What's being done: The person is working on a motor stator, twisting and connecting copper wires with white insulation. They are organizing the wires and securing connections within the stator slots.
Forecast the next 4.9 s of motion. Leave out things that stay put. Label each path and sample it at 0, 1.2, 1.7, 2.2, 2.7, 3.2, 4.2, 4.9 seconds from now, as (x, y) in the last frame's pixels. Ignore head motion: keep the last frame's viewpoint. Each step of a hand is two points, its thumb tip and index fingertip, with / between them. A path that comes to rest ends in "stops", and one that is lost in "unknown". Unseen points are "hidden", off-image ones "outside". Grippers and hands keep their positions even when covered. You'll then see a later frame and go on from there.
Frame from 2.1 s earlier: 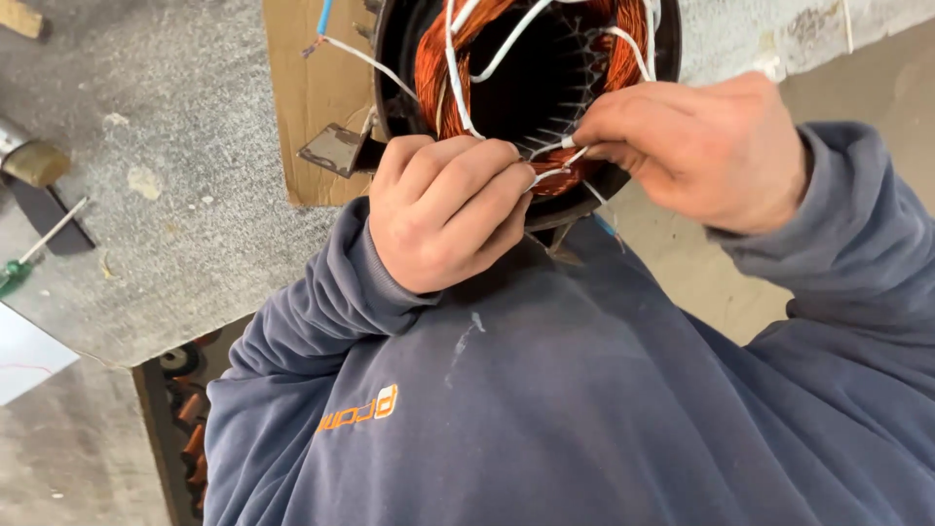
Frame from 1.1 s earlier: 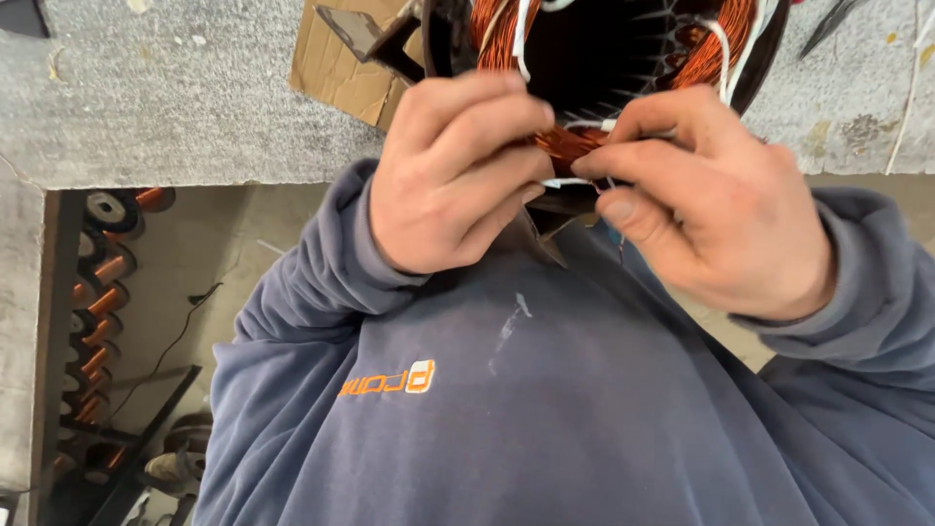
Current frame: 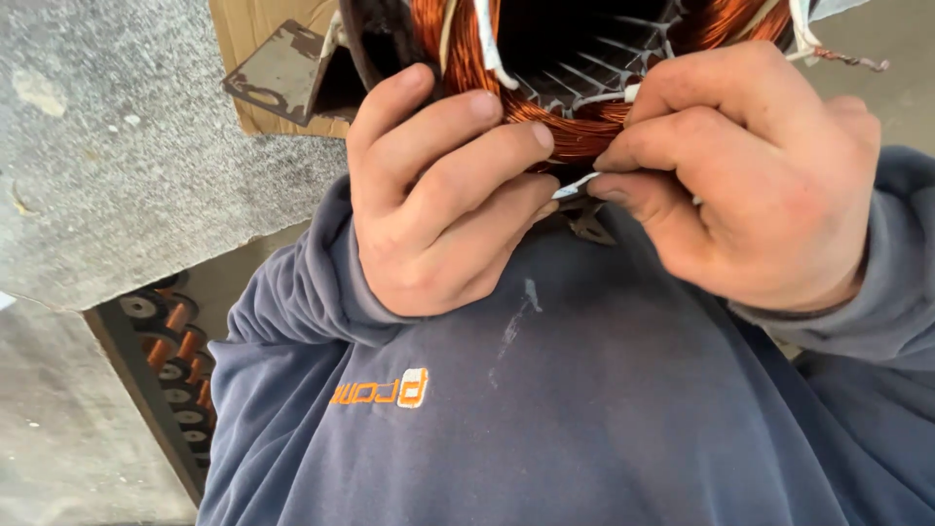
white insulated wire with sleeve: (576, 186) (567, 182) (573, 191) (570, 199) (567, 198) (564, 197) (557, 206) (590, 192)
left hand: (530, 196)/(544, 177) (509, 205)/(528, 171) (478, 195)/(505, 180) (489, 218)/(506, 210) (486, 209)/(504, 192) (492, 200)/(512, 183) (507, 211)/(524, 192) (497, 220)/(522, 185)
right hand: (598, 167)/(630, 149) (586, 165)/(593, 149) (607, 187)/(602, 163) (597, 185)/(600, 164) (597, 173)/(596, 163) (594, 171)/(590, 149) (567, 217)/(584, 177) (617, 195)/(600, 146)

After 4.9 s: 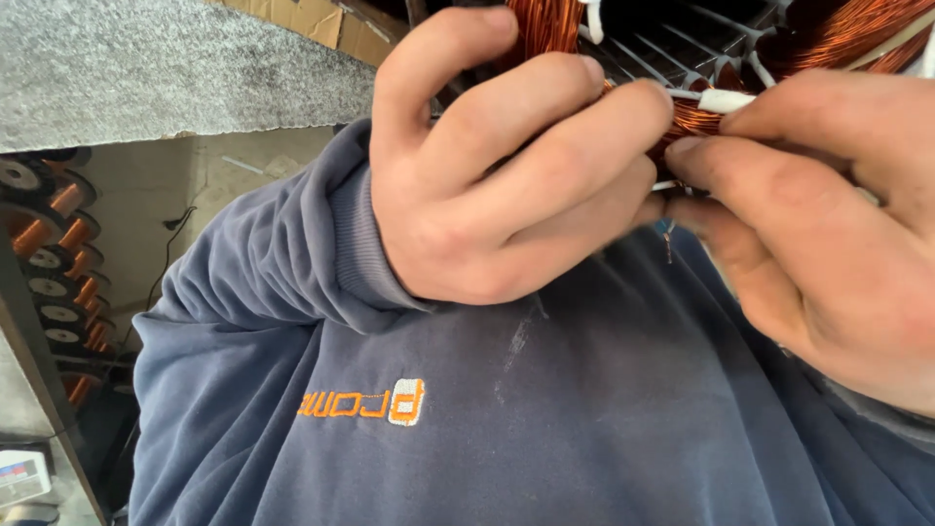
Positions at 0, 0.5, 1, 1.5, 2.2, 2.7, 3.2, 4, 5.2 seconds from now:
white insulated wire with sleeve: (665, 186) (656, 202) (676, 196) (670, 201) (627, 203) (644, 179) (635, 194) (647, 187) (628, 194)
left hand: (544, 198)/(589, 162) (570, 188)/(606, 183) (577, 196)/(604, 195) (580, 189)/(606, 188) (560, 199)/(597, 183) (562, 211)/(603, 147) (553, 228)/(586, 163) (555, 166)/(610, 148) (571, 167)/(604, 155)
right hand: (692, 195)/(694, 133) (681, 204)/(683, 173) (719, 192)/(712, 147) (719, 189)/(710, 155) (700, 182)/(678, 166) (686, 159)/(683, 156) (712, 156)/(684, 163) (684, 167)/(687, 157) (679, 171)/(652, 174)

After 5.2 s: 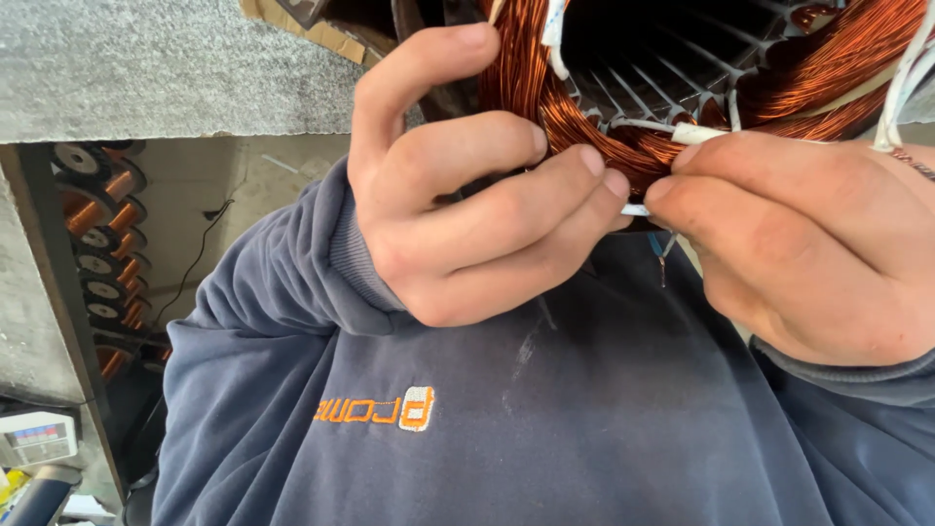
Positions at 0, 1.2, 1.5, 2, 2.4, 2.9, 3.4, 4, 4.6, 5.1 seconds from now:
white insulated wire with sleeve: (636, 210) (631, 199) (609, 191) (634, 185) (622, 196) (641, 187) (631, 180) (656, 190) (628, 189) (662, 187)
left hand: (579, 184)/(611, 176) (571, 167)/(593, 164) (560, 174)/(574, 186) (561, 170)/(600, 175) (573, 180)/(577, 163) (564, 185)/(595, 175) (595, 168)/(621, 146) (573, 180)/(594, 173) (565, 169)/(565, 167) (558, 172)/(568, 177)
right hand: (689, 185)/(660, 190) (607, 223)/(644, 197) (566, 203)/(605, 176) (630, 197)/(644, 187) (580, 207)/(614, 209) (609, 192)/(601, 204) (591, 193)/(616, 179) (621, 199)/(612, 188) (582, 200)/(588, 173) (649, 191)/(623, 207)

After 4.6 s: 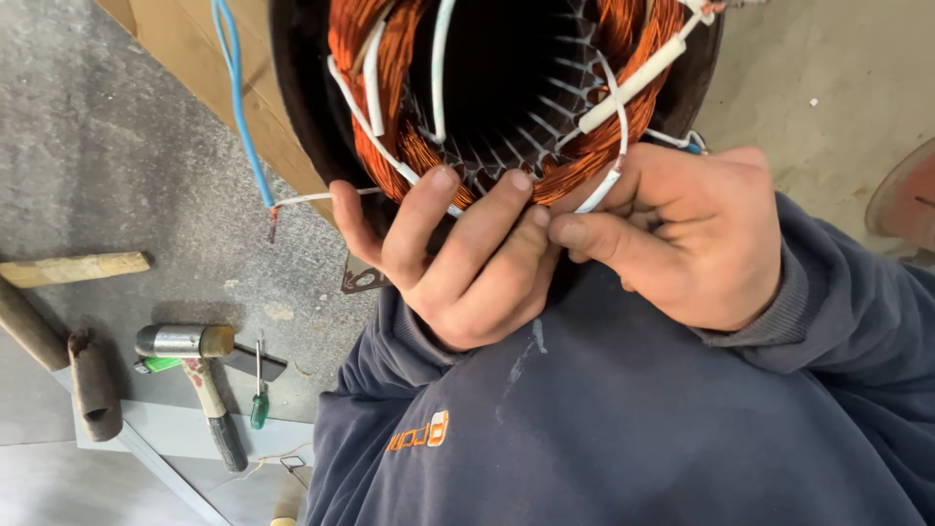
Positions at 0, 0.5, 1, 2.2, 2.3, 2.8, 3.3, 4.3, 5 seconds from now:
white insulated wire with sleeve: (602, 190) (627, 171) (604, 195) (603, 175) (609, 168) (617, 138) (577, 180) (562, 176) (582, 149)
left hand: (544, 210)/(538, 213) (541, 215)/(544, 219) (545, 213)/(543, 187) (546, 201)/(540, 163) (540, 200)/(538, 163) (534, 192)/(537, 149) (532, 211)/(531, 166) (509, 233)/(499, 180) (514, 197)/(538, 166)
right hand: (568, 225)/(564, 200) (613, 186)/(613, 202) (555, 230)/(571, 199) (557, 210)/(570, 200) (563, 202)/(568, 199) (594, 152)/(609, 186) (724, 126)/(708, 87) (593, 149)/(592, 139) (668, 82)/(613, 78)

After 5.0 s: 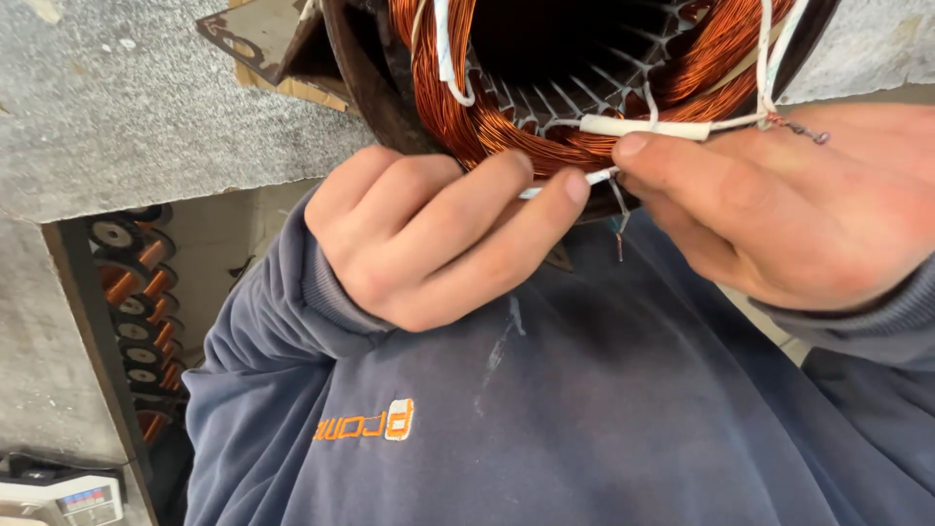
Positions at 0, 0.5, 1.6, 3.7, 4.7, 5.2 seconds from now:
white insulated wire with sleeve: (596, 177) (579, 170) (516, 194) (588, 195) (519, 180) (524, 203)
left hand: (506, 180)/(572, 164) (488, 169)/(550, 133) (470, 185)/(488, 148) (437, 152)/(459, 147) (461, 208)/(502, 156) (468, 218)/(477, 188)
right hand: (673, 170)/(657, 135) (619, 184)/(607, 157) (588, 199)/(538, 168) (650, 180)/(667, 116) (578, 164)/(555, 136) (585, 185)/(629, 157)

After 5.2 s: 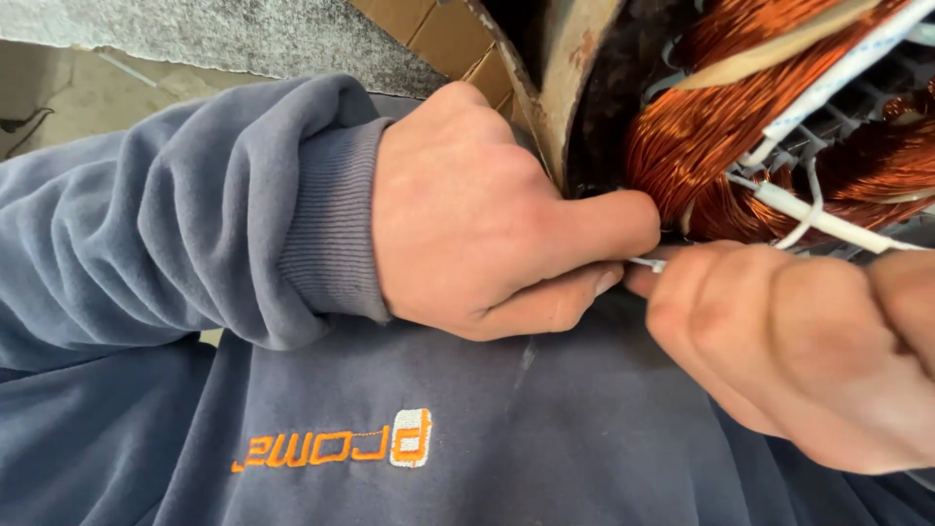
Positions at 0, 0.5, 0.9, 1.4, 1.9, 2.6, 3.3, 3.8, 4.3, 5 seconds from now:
white insulated wire with sleeve: (652, 264) (683, 249) (667, 243) (632, 262) (685, 254) (696, 232) (552, 233) (737, 220) (608, 314) (620, 313)
left hand: (602, 275)/(621, 242) (570, 260)/(588, 251) (577, 273)/(627, 243) (609, 276)/(600, 258) (597, 264)/(609, 256) (612, 252)/(624, 233) (536, 266)/(522, 253) (535, 251)/(547, 247) (579, 339)/(579, 327) (538, 331)/(545, 308)
right hand: (701, 252)/(782, 244) (735, 271)/(822, 232) (704, 271)/(730, 219) (700, 269)/(724, 243) (735, 272)/(809, 233) (737, 343)/(787, 348) (668, 311)/(703, 302) (775, 325)/(787, 254) (670, 323)/(672, 313) (731, 343)/(721, 314)

